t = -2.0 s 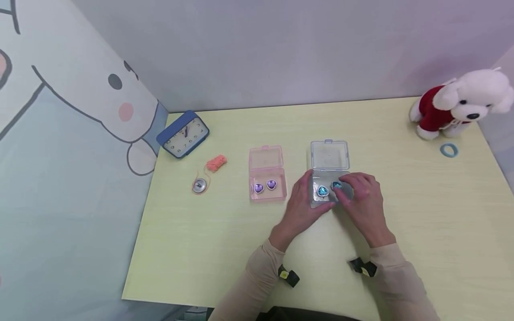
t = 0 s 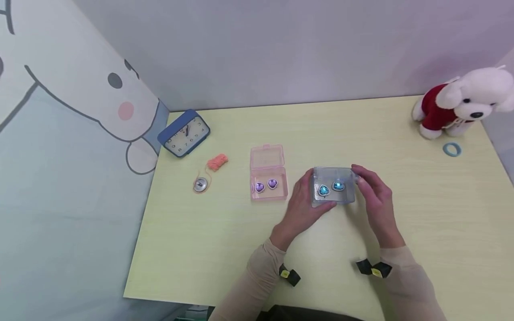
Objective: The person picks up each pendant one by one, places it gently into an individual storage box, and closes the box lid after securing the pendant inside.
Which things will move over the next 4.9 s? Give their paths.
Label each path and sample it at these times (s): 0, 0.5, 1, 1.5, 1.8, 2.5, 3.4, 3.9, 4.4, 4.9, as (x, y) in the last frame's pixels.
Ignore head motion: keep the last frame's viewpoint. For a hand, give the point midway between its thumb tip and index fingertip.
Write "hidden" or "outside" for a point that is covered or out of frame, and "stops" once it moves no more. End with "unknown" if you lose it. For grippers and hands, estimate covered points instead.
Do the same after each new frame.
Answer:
left hand: (326, 187) (326, 187) (325, 187) (324, 187) (324, 187) (324, 187) (313, 212) (266, 192) (256, 182) (259, 184)
right hand: (359, 173) (348, 184) (342, 186) (342, 186) (342, 186) (341, 186) (315, 174) (289, 166) (280, 160) (281, 157)

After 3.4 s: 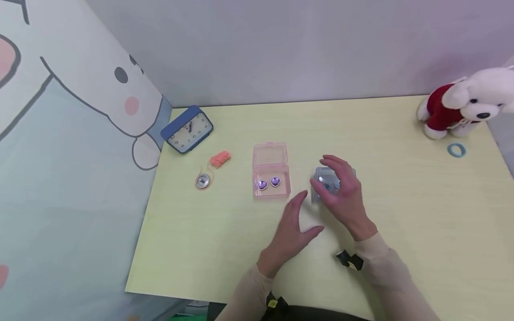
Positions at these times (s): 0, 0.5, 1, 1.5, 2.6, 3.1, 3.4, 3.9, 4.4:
left hand: (316, 210) (270, 189) (259, 179) (262, 182) (262, 183) unknown
right hand: (319, 172) (293, 164) (284, 158) (284, 155) (286, 164) (274, 181) stops

